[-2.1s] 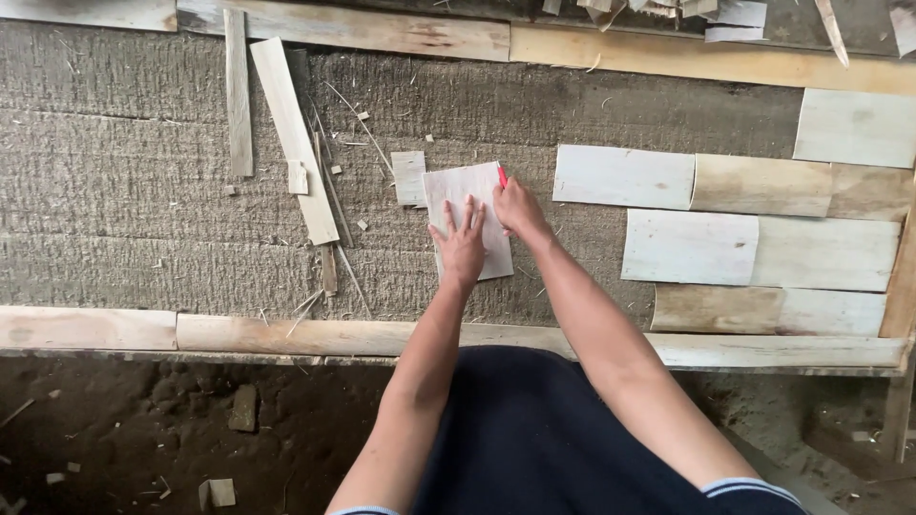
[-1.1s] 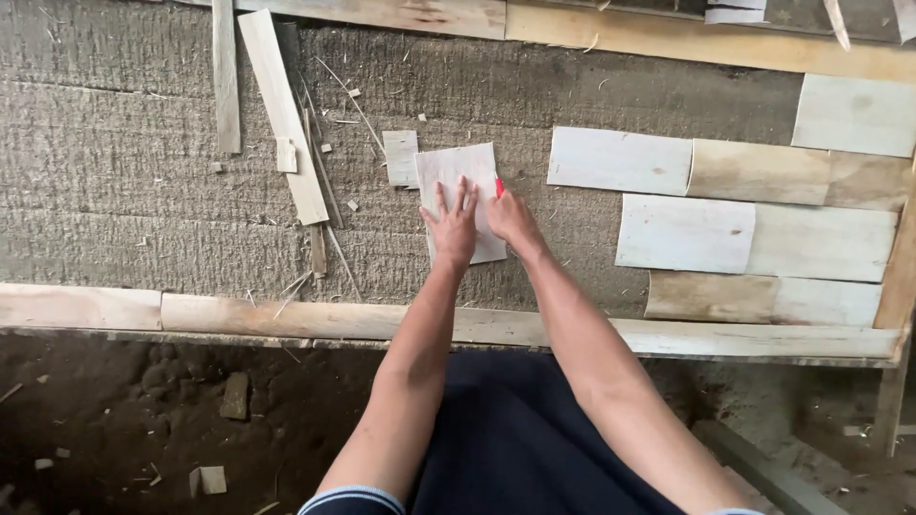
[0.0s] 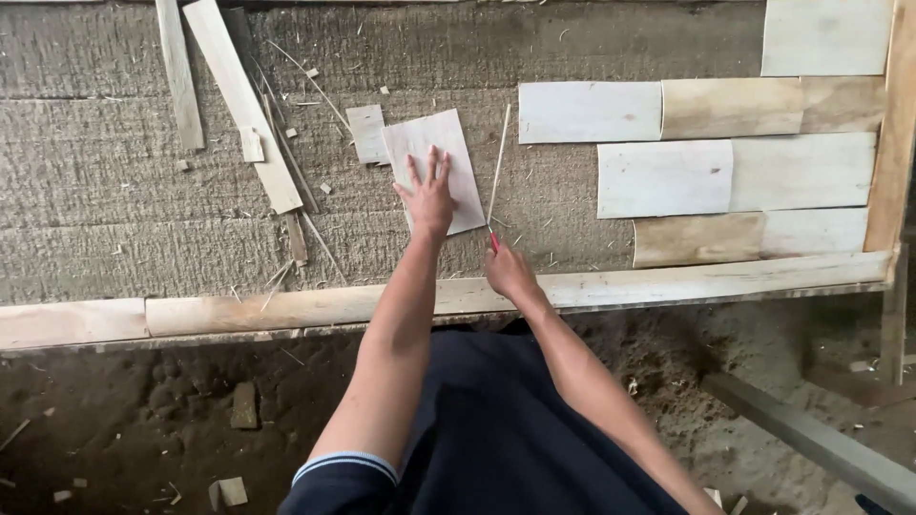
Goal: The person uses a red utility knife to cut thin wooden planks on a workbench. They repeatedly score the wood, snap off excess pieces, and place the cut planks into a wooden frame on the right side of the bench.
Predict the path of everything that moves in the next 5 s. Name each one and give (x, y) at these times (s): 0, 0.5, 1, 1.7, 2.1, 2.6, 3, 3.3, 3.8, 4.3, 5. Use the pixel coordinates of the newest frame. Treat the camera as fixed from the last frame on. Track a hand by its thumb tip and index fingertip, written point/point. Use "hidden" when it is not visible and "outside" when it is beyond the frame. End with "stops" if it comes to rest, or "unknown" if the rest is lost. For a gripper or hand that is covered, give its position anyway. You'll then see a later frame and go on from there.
red utility knife: (495, 245) (498, 175) (469, 113) (463, 125) (470, 152) (486, 197) (494, 232) (502, 247) (485, 147) (465, 114) (463, 114)
right hand: (489, 250)/(496, 256) (491, 186)/(496, 200) (463, 126)/(472, 144) (458, 145)/(466, 158) (463, 173)/(471, 182) (475, 215)/(482, 224) (482, 245)/(487, 252) (495, 252)/(499, 266) (479, 157)/(486, 173) (461, 124)/(470, 138) (457, 136)/(463, 150)

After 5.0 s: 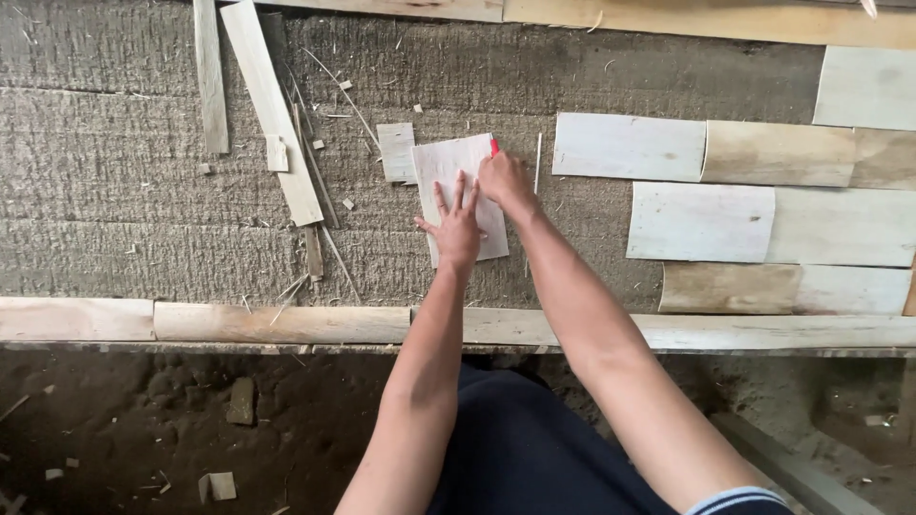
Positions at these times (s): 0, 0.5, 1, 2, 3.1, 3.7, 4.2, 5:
pale rectangular veneer sheet: (461, 199) (461, 199) (461, 199) (462, 197) (401, 198) (471, 195) (596, 234) (753, 137)
red utility knife: (495, 149) (499, 179) (506, 212) (521, 299) (474, 251) (469, 263) stops
left hand: (484, 239)/(477, 184) (483, 239)/(476, 184) (479, 237)/(477, 184) (485, 235)/(472, 182) (391, 238)/(374, 224) (454, 232)/(440, 213) (505, 214)/(503, 198) (678, 152)/(665, 114)
right hand: (485, 167)/(489, 180) (486, 200)/(491, 207) (493, 229)/(499, 238) (513, 309)/(515, 314) (459, 267)/(470, 261) (567, 209)/(549, 216) (661, 210)/(663, 212) (810, 156)/(818, 139)

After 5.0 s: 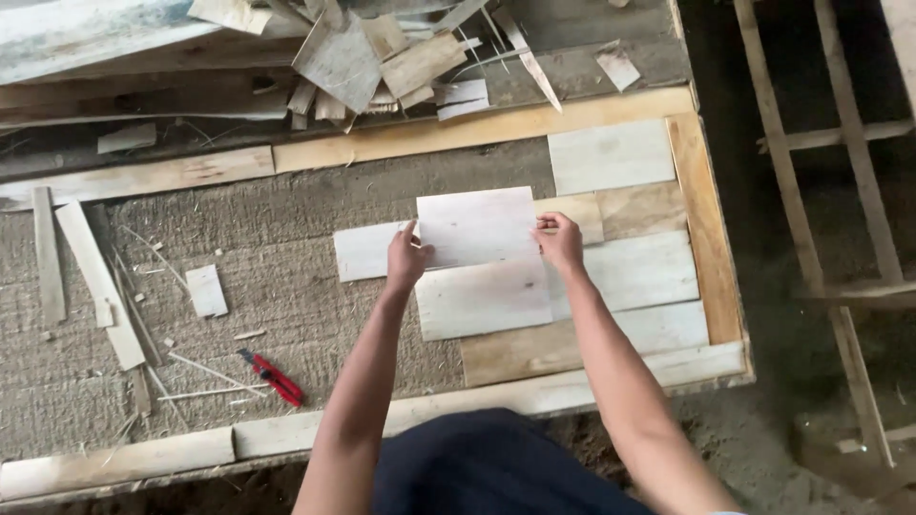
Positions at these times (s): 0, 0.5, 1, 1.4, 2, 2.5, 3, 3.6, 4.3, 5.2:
pale rectangular veneer sheet: (478, 227) (498, 163) (498, 163) (496, 164) (488, 162) (331, 270) (211, 347) (204, 329) (240, 319) (226, 324)
red utility knife: (273, 378) (273, 378) (273, 378) (273, 378) (273, 378) (273, 378) (284, 391) (292, 342) (317, 310) (283, 322)
left hand: (431, 248)/(413, 220) (454, 188)/(441, 171) (457, 189)/(443, 167) (456, 195)/(444, 172) (439, 177)/(424, 159) (328, 297)/(297, 293) (195, 375)/(159, 366) (174, 358)/(168, 345) (198, 346)/(201, 331) (221, 334)/(213, 327)
right hand: (536, 231)/(540, 217) (551, 167)/(551, 153) (550, 170)/(549, 156) (550, 172)/(548, 158) (534, 158)/(540, 155) (359, 320)/(368, 305) (262, 409)/(275, 388) (259, 373)/(276, 368) (273, 341)/(287, 340) (232, 344)/(236, 340)

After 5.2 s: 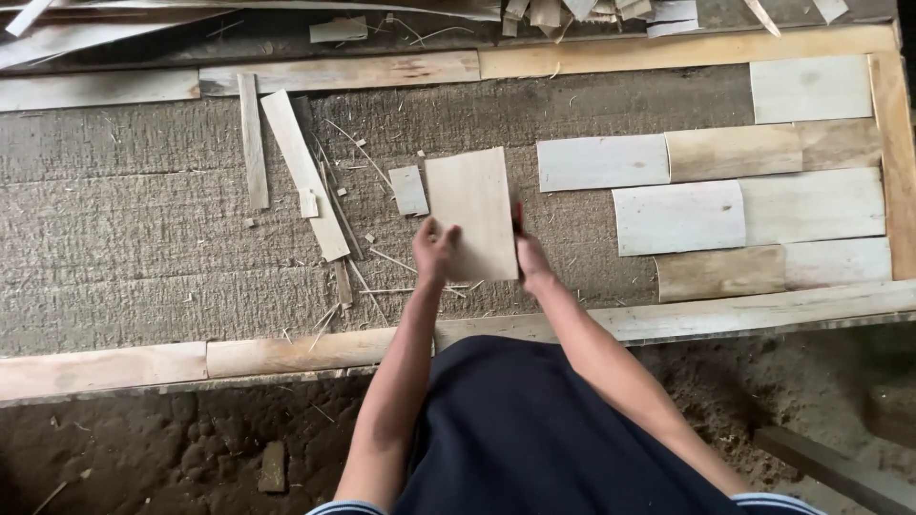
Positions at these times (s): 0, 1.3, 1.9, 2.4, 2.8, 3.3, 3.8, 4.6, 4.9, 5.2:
pale rectangular veneer sheet: (472, 215) (468, 214) (478, 197) (479, 229) (487, 248) (560, 195) (485, 201) (473, 205) stops
red utility knife: (518, 220) (532, 223) (544, 212) (565, 206) (557, 216) (635, 226) (553, 226) (536, 221) (516, 191) (505, 160)
left hand: (458, 228)/(446, 221) (422, 222)/(425, 205) (456, 218)/(443, 218) (461, 244)/(450, 236) (454, 219)/(444, 187) (463, 237)/(461, 227) (390, 236)/(391, 216) (495, 243)/(493, 209) stops
right hand: (497, 228)/(492, 228) (505, 228)/(513, 224) (528, 209)/(521, 212) (533, 206)/(540, 209) (521, 232)/(536, 226) (612, 213)/(618, 219) (528, 225)/(533, 226) (527, 214)/(529, 224) (507, 191)/(513, 205) (493, 166)/(505, 176)

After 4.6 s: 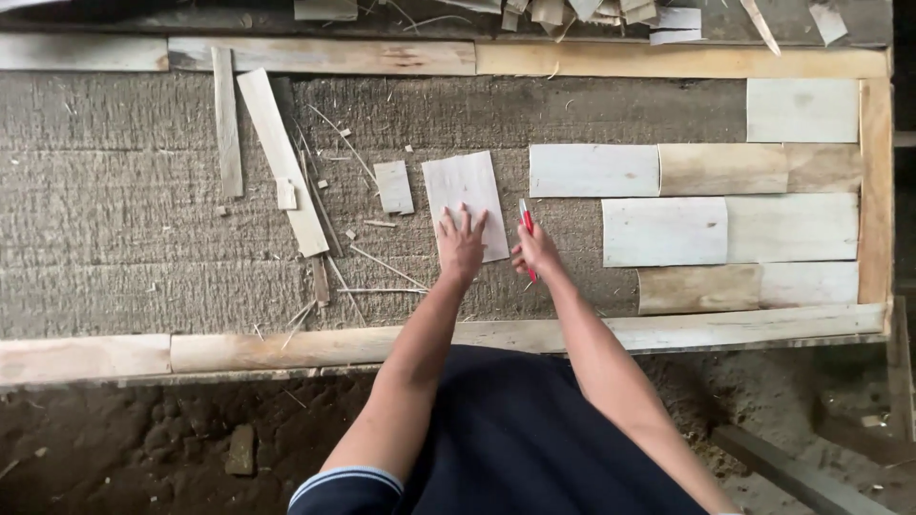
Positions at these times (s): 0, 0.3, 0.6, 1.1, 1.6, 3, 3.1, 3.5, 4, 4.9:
red utility knife: (528, 229) (510, 196) (502, 162) (494, 158) (494, 162) (506, 210) (506, 215) (511, 232) (516, 260) (509, 176)
right hand: (521, 224)/(522, 232) (502, 198)/(507, 212) (490, 173)/(501, 183) (486, 172)/(497, 178) (487, 178)/(493, 182) (495, 227)/(501, 232) (494, 231)/(501, 237) (499, 246)/(505, 253) (509, 271)/(514, 276) (503, 184)/(508, 198)

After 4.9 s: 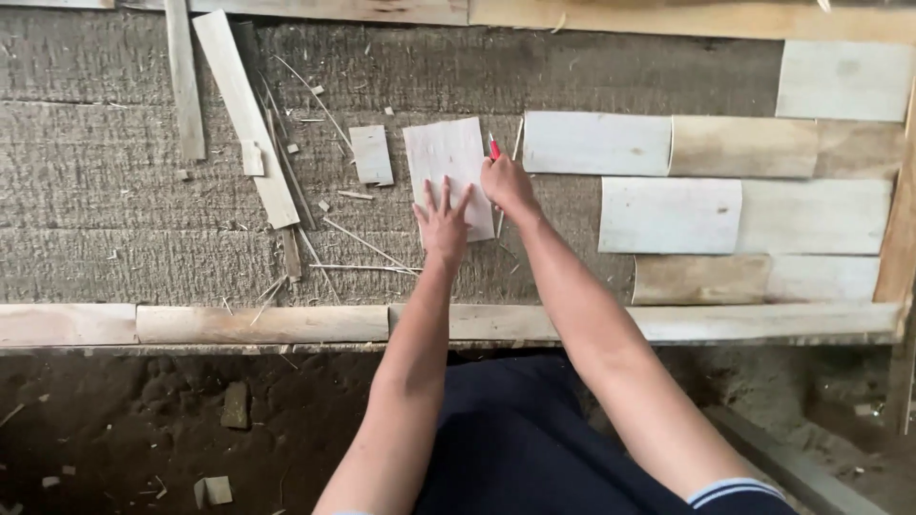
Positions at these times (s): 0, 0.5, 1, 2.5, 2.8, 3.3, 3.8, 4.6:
pale rectangular veneer sheet: (448, 182) (448, 182) (448, 182) (448, 182) (449, 183) (441, 180) (351, 177) (540, 216)
red utility knife: (495, 150) (485, 142) (490, 178) (504, 270) (524, 269) (514, 234) (456, 249) (484, 261)
thin wood sliver: (510, 176) (510, 176) (510, 176) (510, 176) (510, 176) (510, 176) (466, 172) hidden
left hand: (469, 227)/(472, 185) (471, 231)/(473, 188) (470, 231)/(472, 190) (469, 232)/(439, 191) (465, 229)/(423, 184) (418, 195)/(415, 192) (342, 218)/(333, 223) (531, 252)/(523, 231)
right hand: (486, 160)/(493, 174) (472, 159)/(480, 166) (477, 200)/(483, 205) (494, 282)/(496, 294) (510, 279)/(515, 286) (500, 258)/(516, 249) (453, 280)/(463, 262) (596, 248)/(592, 252)

